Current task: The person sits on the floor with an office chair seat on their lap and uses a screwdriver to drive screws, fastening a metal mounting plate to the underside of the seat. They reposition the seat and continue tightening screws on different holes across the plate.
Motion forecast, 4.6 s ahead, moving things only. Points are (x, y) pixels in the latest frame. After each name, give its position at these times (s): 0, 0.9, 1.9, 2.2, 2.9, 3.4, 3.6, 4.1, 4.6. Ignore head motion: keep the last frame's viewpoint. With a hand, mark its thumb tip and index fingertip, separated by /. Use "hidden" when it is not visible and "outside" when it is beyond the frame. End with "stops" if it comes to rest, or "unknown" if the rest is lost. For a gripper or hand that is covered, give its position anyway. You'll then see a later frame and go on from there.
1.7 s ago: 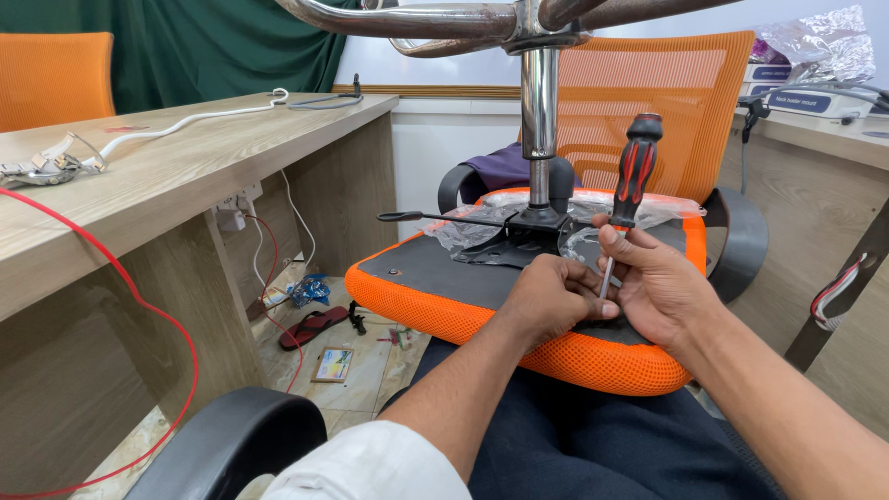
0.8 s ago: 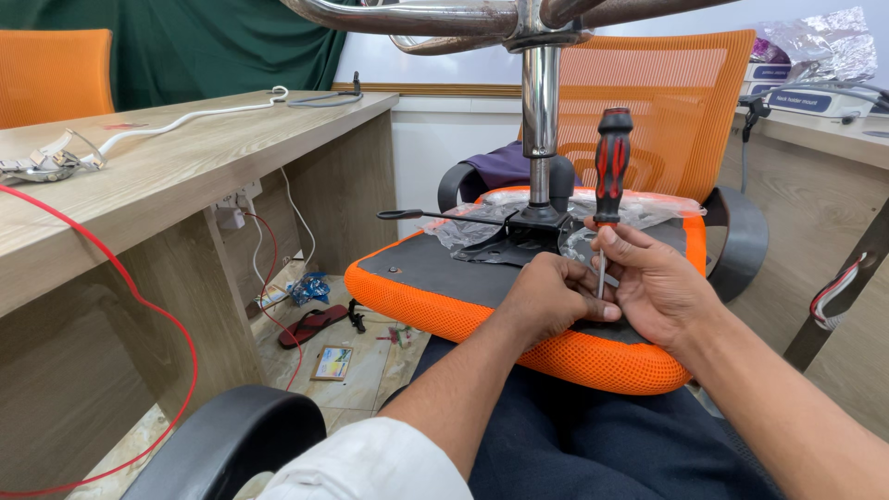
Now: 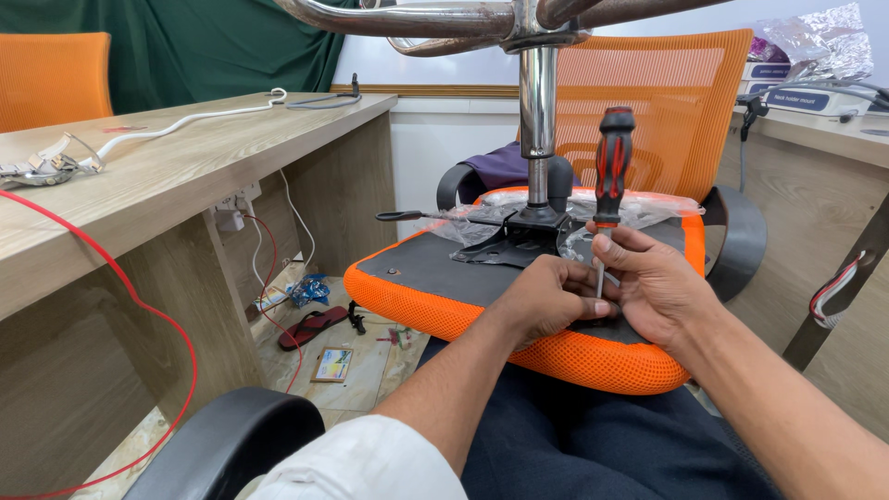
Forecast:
red and black screwdriver: (608, 206) (626, 211) (593, 208) (592, 206) (598, 205) (633, 201) (623, 201) (614, 202) (636, 195)
left hand: (614, 314)/(620, 297) (608, 298)/(604, 292) (601, 296)/(606, 289) (608, 293)/(600, 292) (607, 303)/(611, 289) (613, 306)/(609, 299) (609, 311)/(600, 300) (612, 308)/(607, 301) (628, 304)/(625, 289)
right hand: (603, 237)/(591, 226) (596, 243)/(588, 231) (605, 232)/(584, 233) (597, 236)/(580, 231) (622, 219)/(599, 220) (632, 199)/(593, 206) (640, 190)/(607, 191) (638, 198)/(610, 206) (658, 186)/(624, 195)

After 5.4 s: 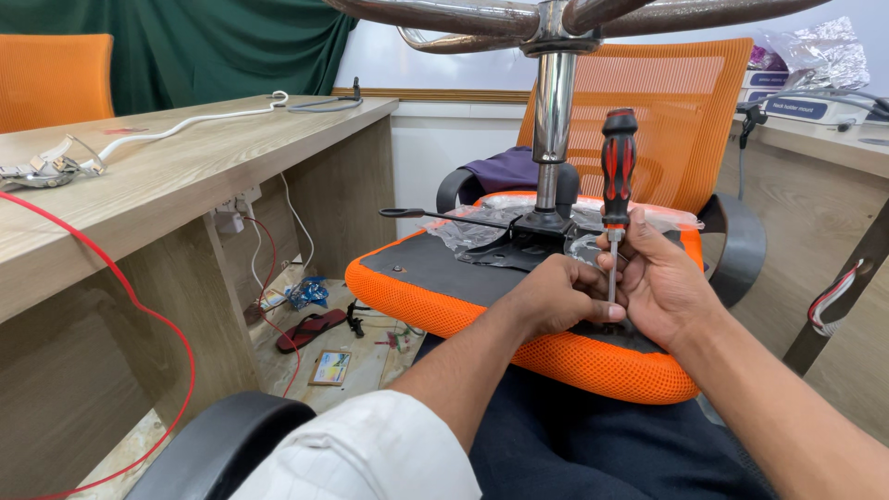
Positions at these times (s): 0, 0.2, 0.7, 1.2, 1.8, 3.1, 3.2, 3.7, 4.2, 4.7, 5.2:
red and black screwdriver: (615, 210) (627, 210) (632, 210) (630, 209) (634, 209) (633, 208) (631, 207) (637, 209) (637, 208) (627, 206) (629, 206)
left hand: (629, 321)/(627, 310) (623, 317)/(616, 302) (622, 319)/(608, 310) (626, 315)/(612, 306) (629, 315)/(621, 309) (623, 321)/(608, 313) (629, 322)/(616, 315) (625, 338)/(624, 321) (626, 332)/(615, 317) stops
right hand: (649, 206)/(617, 217) (665, 210)/(619, 216) (658, 207)/(621, 210) (662, 204)/(633, 213) (657, 205)/(619, 207) (658, 203)/(631, 214) (658, 207)/(629, 212) (661, 203)/(629, 204) stops

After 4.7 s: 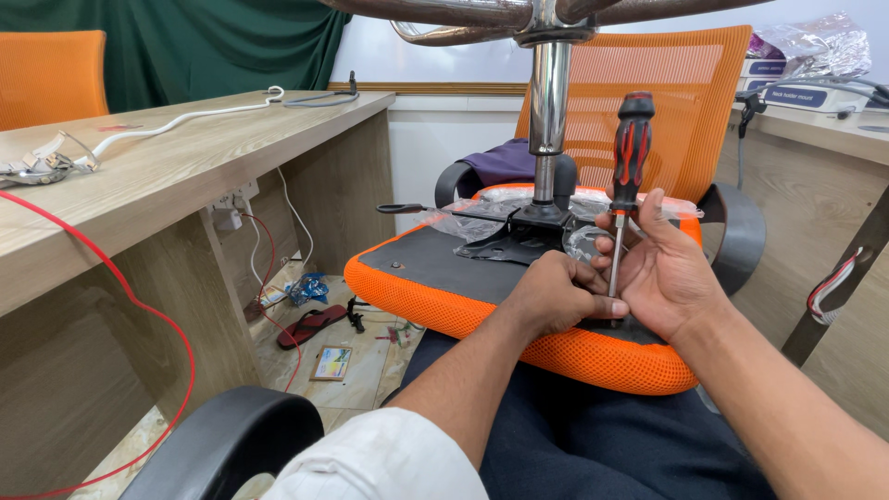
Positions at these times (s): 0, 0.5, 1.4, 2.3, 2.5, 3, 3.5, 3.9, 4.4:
left hand: (621, 314)/(605, 307) (621, 308)/(610, 304) (621, 312)/(609, 307) (625, 323)/(617, 309) (622, 321)/(597, 310) (621, 317)/(611, 300) (621, 314)/(611, 304) (623, 303)/(619, 291) (626, 306)/(619, 295)

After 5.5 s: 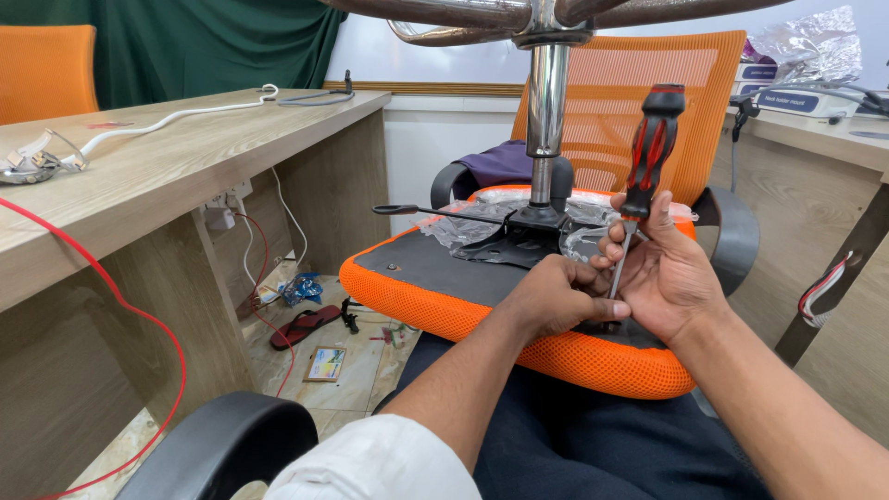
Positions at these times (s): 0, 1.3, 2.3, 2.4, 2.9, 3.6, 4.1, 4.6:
red and black screwdriver: (636, 201) (633, 196) (612, 210) (620, 201) (631, 194) (637, 198) (624, 193) (625, 196)
left hand: (626, 316)/(611, 310) (621, 326)/(617, 310) (629, 323)/(619, 310) (628, 320)/(620, 309) (627, 322)/(616, 306) (615, 318)/(615, 305) (611, 314)/(620, 292) (615, 323)/(610, 295)
right hand: (672, 194)/(620, 201) (665, 189)/(607, 194) (629, 210)/(596, 211) (639, 202)/(605, 202) (647, 194)/(622, 197) (646, 189)/(617, 196) (614, 201)/(609, 202) (627, 192)/(618, 203)

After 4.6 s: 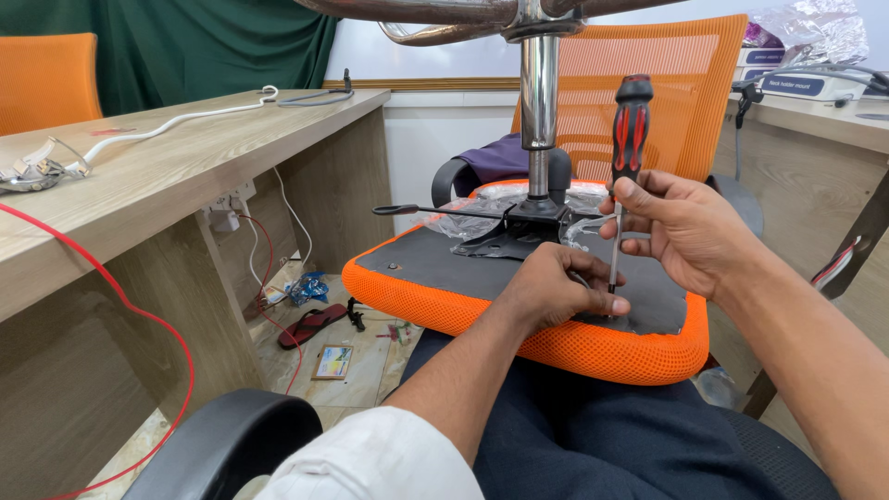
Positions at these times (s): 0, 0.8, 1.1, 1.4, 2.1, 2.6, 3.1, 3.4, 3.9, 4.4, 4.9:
left hand: (618, 313)/(612, 286) (616, 314)/(616, 289) (617, 310)/(630, 281) (619, 312)/(624, 285) (609, 307)/(625, 277) (618, 310)/(620, 287) (623, 299)/(616, 290) (626, 291)/(619, 286) (630, 286)/(634, 286) (634, 294)/(627, 289) (630, 296)/(618, 291)
right hand: (626, 181)/(617, 192) (627, 192)/(624, 189) (639, 179)/(619, 186) (626, 186)/(618, 188) (656, 172)/(618, 182) (652, 186)/(619, 195) (655, 189)/(627, 197) (651, 185)/(629, 199) (653, 183)/(627, 195) (652, 194)/(625, 199) (653, 192)/(622, 200)

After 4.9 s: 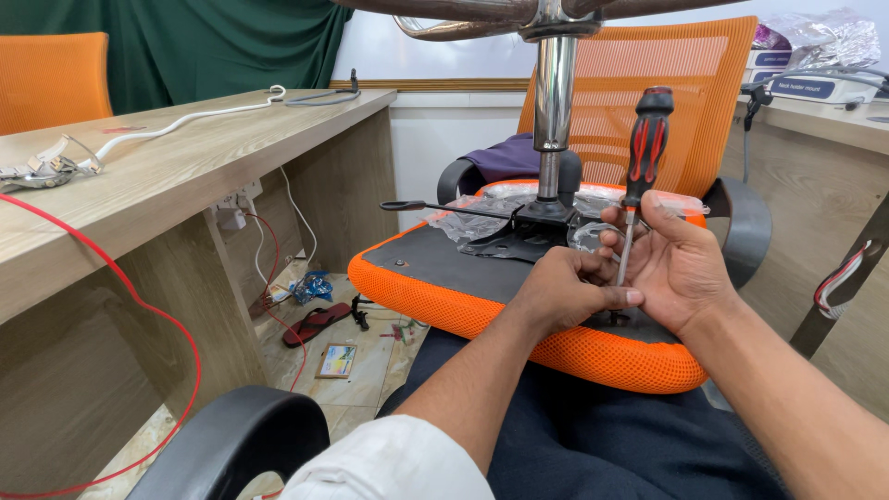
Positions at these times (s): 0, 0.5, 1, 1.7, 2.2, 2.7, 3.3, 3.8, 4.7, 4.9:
left hand: (634, 299)/(623, 293) (626, 297)/(615, 293) (627, 299)/(613, 297) (627, 300)/(618, 295) (627, 296)/(616, 297) (618, 295)/(615, 291) (617, 289)/(619, 287) (618, 280)/(621, 274) (624, 285)/(624, 287) (623, 285)/(612, 286)
right hand: (659, 196)/(627, 203) (655, 196)/(629, 204) (663, 187)/(617, 196) (644, 202)/(609, 199) (671, 185)/(632, 198) (672, 186)/(626, 195) (646, 191)/(610, 190) (655, 197)/(623, 196) (651, 195)/(614, 195) (642, 191)/(613, 198)

